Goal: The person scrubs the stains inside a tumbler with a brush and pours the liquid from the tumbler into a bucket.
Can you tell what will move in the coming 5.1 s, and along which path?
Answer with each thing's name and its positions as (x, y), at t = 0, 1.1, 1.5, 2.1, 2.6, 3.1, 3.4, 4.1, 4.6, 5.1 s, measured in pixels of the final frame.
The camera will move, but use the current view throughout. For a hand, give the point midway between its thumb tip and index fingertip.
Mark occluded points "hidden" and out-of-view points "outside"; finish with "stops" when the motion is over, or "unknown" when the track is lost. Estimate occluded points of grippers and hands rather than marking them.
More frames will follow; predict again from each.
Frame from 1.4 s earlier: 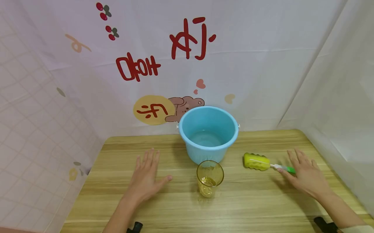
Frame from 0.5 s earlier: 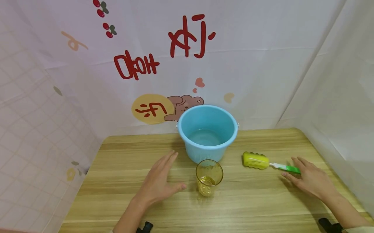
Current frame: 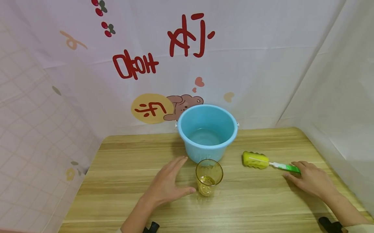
yellow sponge brush with green handle: (275, 164) (275, 165) (275, 164) (275, 163) (276, 162) (283, 158) (286, 156) (286, 152) (280, 152) (274, 152)
left hand: (192, 174) (205, 177) (209, 177) stops
right hand: (290, 171) (297, 173) (298, 173) (298, 172) (299, 172) (306, 169) (311, 168) (314, 163) (308, 162) (302, 160)

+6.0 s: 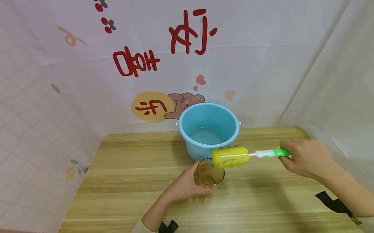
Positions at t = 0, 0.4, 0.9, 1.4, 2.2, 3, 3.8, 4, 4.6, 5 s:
yellow sponge brush with green handle: (259, 154) (253, 157) (246, 156) (238, 156) (226, 157) (220, 163) (213, 170) (211, 171) (213, 165) (217, 164)
right hand: (290, 155) (283, 156) (278, 152) (267, 147) (250, 141) (231, 147) (224, 151) (220, 150) (223, 148) (231, 148)

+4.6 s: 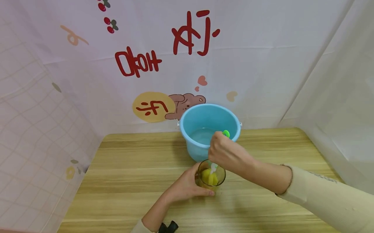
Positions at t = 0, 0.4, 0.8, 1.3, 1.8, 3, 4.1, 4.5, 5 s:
yellow sponge brush with green handle: (214, 166) (219, 166) (221, 168) (216, 173) (210, 177) (221, 163) (214, 174) (212, 171) (215, 160)
right hand: (225, 149) (232, 150) (239, 150) (235, 157) (224, 159) (238, 148) (232, 156) (226, 152) (228, 143)

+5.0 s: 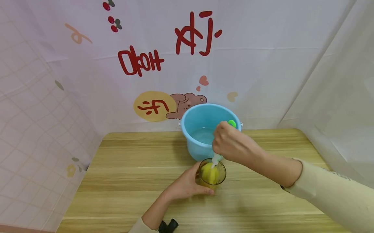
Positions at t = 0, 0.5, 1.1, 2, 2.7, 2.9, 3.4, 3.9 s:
yellow sponge brush with green handle: (216, 159) (223, 159) (227, 166) (217, 170) (214, 160) (215, 157) (221, 155) (227, 157)
right hand: (229, 142) (242, 143) (252, 152) (237, 152) (228, 143) (229, 139) (238, 137) (249, 141)

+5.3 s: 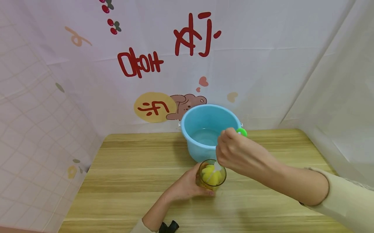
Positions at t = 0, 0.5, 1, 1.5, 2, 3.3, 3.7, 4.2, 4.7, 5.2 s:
yellow sponge brush with green handle: (218, 166) (216, 160) (220, 154) (227, 155) (232, 159) (229, 150) (234, 151) (239, 156) (245, 158) (252, 159)
right hand: (239, 148) (234, 142) (237, 133) (250, 138) (259, 144) (256, 133) (264, 135) (273, 142) (285, 146) (291, 153)

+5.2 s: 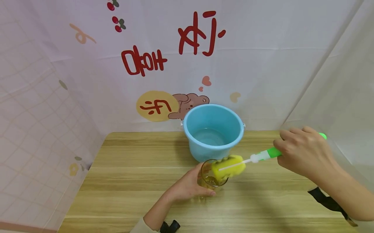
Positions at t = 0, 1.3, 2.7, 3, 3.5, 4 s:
yellow sponge brush with green handle: (255, 159) (269, 163) (282, 163) (283, 163) (280, 164) (280, 168)
right hand: (296, 154) (306, 166) (311, 175) (312, 177) (306, 181) (300, 182)

